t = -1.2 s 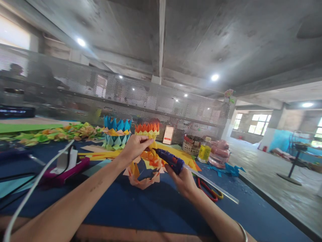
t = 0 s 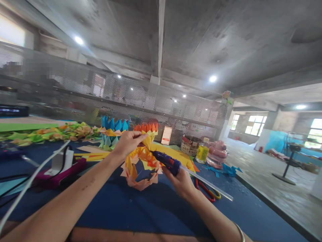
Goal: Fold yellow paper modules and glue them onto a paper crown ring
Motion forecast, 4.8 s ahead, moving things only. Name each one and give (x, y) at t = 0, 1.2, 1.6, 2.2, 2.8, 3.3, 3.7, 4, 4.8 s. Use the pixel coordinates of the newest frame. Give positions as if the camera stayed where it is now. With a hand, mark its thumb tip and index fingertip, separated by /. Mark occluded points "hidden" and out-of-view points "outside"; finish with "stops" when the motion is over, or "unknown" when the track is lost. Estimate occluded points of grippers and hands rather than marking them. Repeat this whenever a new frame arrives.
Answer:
dark blue hot glue gun: (169, 162) (250, 199) (245, 198) stops
folded yellow paper module: hidden hidden (149, 147) (148, 158) (150, 169) (150, 171) stops
right hand: (164, 166)/(163, 166) (244, 189)/(257, 204) (188, 179)/(188, 180) (148, 183)/(148, 186) (150, 182)/(152, 182) (150, 182)/(152, 182) (150, 182)/(152, 182) (151, 182)/(152, 183) (149, 181)/(153, 180)

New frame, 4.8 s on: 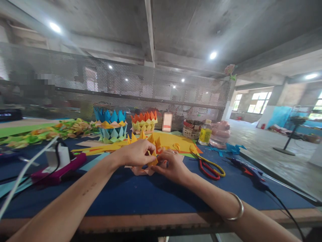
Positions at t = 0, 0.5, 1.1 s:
left hand: (152, 159)/(150, 162) (154, 159)/(153, 162) (150, 167)/(145, 164)

